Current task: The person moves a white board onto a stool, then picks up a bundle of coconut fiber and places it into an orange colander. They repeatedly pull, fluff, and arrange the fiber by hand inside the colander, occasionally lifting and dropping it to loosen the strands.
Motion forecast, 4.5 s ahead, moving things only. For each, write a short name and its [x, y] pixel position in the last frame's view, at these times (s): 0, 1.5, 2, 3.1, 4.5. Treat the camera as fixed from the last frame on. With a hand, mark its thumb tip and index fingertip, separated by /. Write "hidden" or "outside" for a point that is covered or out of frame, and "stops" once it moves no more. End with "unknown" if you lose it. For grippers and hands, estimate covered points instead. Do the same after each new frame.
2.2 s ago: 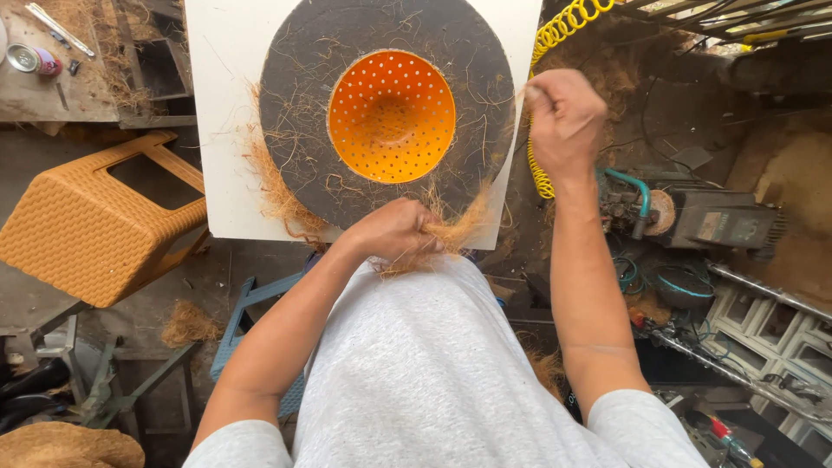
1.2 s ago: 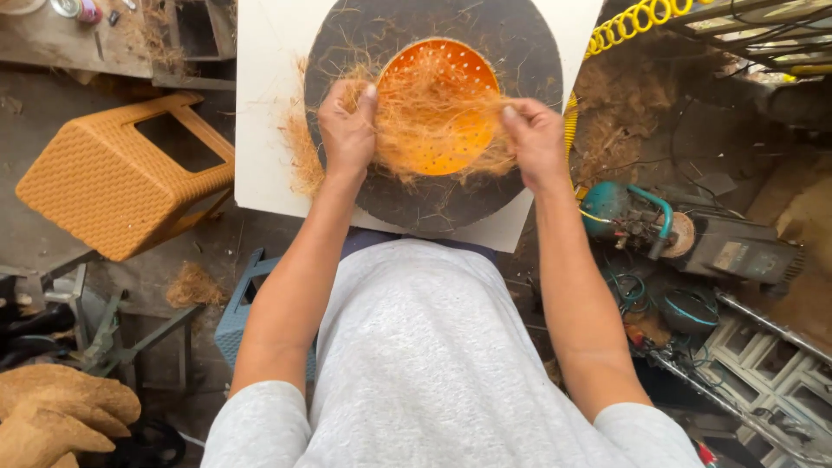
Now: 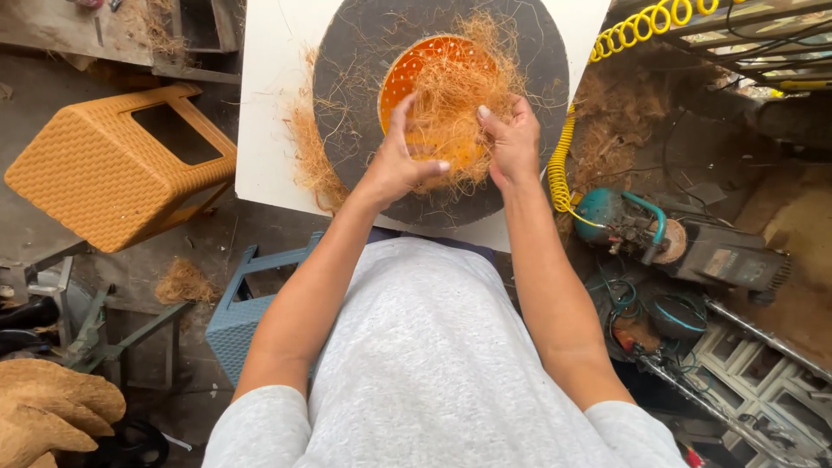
small bundle of coconut fiber: [455, 107] [451, 113] [452, 110] [426, 108] [448, 98]
left hand: [446, 165]/[414, 92] [455, 126]/[453, 129] [408, 120]/[396, 112] [452, 147]/[445, 134] [429, 81]/[407, 77]
right hand: [480, 108]/[498, 93] [462, 127]/[474, 106] [491, 119]/[506, 109] [477, 123]/[470, 113] [453, 136]/[451, 126]

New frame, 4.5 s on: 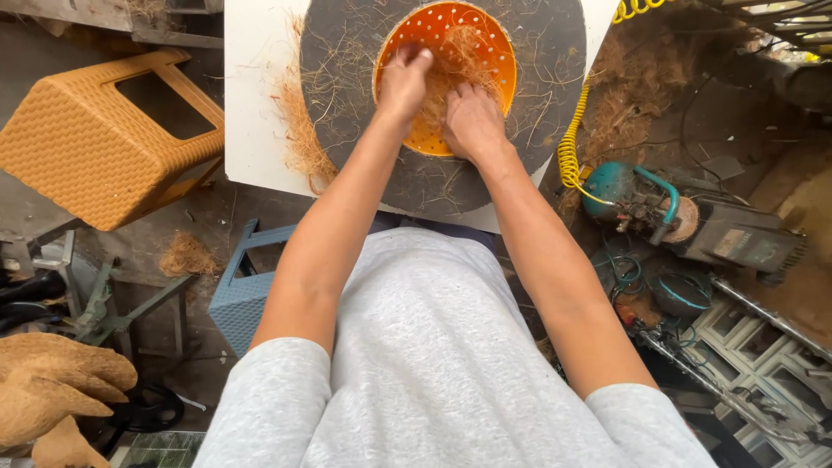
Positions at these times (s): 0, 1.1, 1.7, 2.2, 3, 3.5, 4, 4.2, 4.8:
small bundle of coconut fiber: [450, 72] [436, 91] stops
large bundle of coconut fiber: [300, 130] [326, 137] [151, 94] [199, 49] [243, 50] [256, 25] [225, 55] [302, 117] [386, 127]
left hand: [429, 54]/[405, 48] [334, 143]/[307, 123] [164, 133]/[141, 107] [192, 70]/[191, 57] [198, 64]/[241, 44] [261, 28]/outside [241, 91]/[216, 22] [318, 162]/[283, 67] [346, 96]/[344, 80]
right hand: [455, 114]/[453, 101] [370, 183]/[361, 161] [320, 160]/[321, 141] [287, 197]/[322, 99] [367, 239]/[360, 223] [372, 258]/[362, 244] [469, 266]/[478, 257] [412, 195]/[436, 170] [419, 128]/[439, 130]

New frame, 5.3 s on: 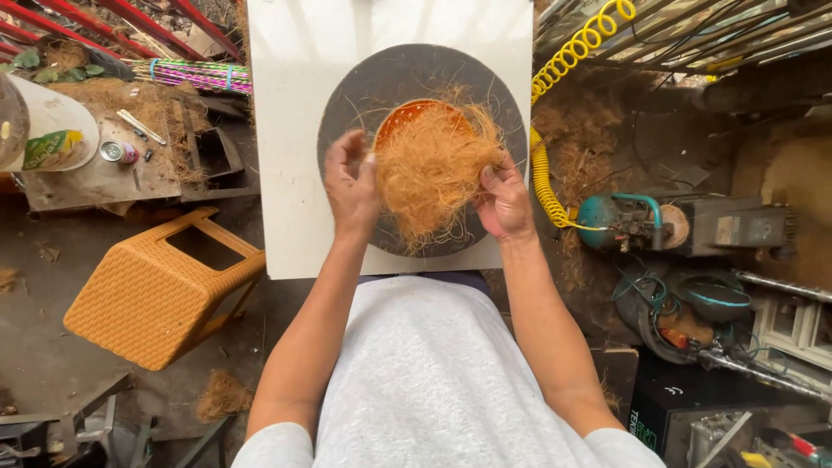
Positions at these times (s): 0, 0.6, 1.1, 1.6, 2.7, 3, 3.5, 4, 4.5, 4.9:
large bundle of coconut fiber: [432, 166] [467, 159] [477, 173] [459, 212] [454, 177] [457, 174] [452, 182] [425, 173] stops
left hand: [370, 156]/[363, 132] [474, 155]/[475, 166] [491, 182]/[482, 183] [454, 196]/[434, 204] [354, 168]/[340, 167] [460, 171]/[410, 129] [415, 178]/[419, 186] [390, 173]/[383, 166] [399, 169]/[392, 159] [377, 182]/[371, 173]
right hand: [487, 169]/[487, 159] [495, 170]/[500, 147] [497, 166]/[496, 164] [689, 110]/[696, 106] [502, 135]/[504, 134] [499, 124]/[492, 132] [481, 130]/[483, 154] [492, 112]/[488, 123] [436, 157]/[437, 148] [493, 132]/[473, 133]

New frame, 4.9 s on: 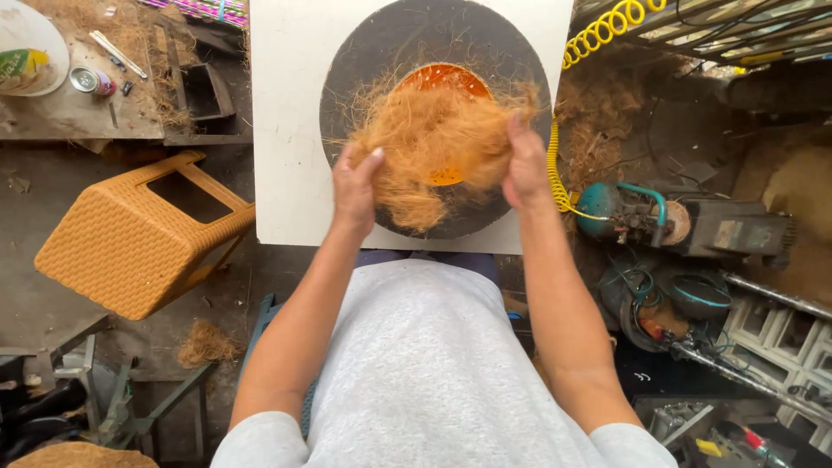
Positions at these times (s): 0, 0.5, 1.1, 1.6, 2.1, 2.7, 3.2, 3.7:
large bundle of coconut fiber: [429, 146] [440, 154] [449, 142] [453, 154] [446, 151] [462, 136] [448, 147] [458, 124]
left hand: [382, 153]/[377, 141] [373, 133]/[377, 146] [378, 141]/[376, 146] [399, 155]/[392, 149] [428, 148]/[419, 126] [397, 139]/[391, 137] [392, 132]/[387, 132] [419, 135]/[403, 112]
right hand: [517, 112]/[493, 109] [468, 149]/[472, 120] [511, 123]/[511, 134] [485, 136]/[482, 131] [491, 127]/[480, 137] [509, 108]/[512, 99] [508, 131]/[513, 121] [491, 130]/[508, 124]

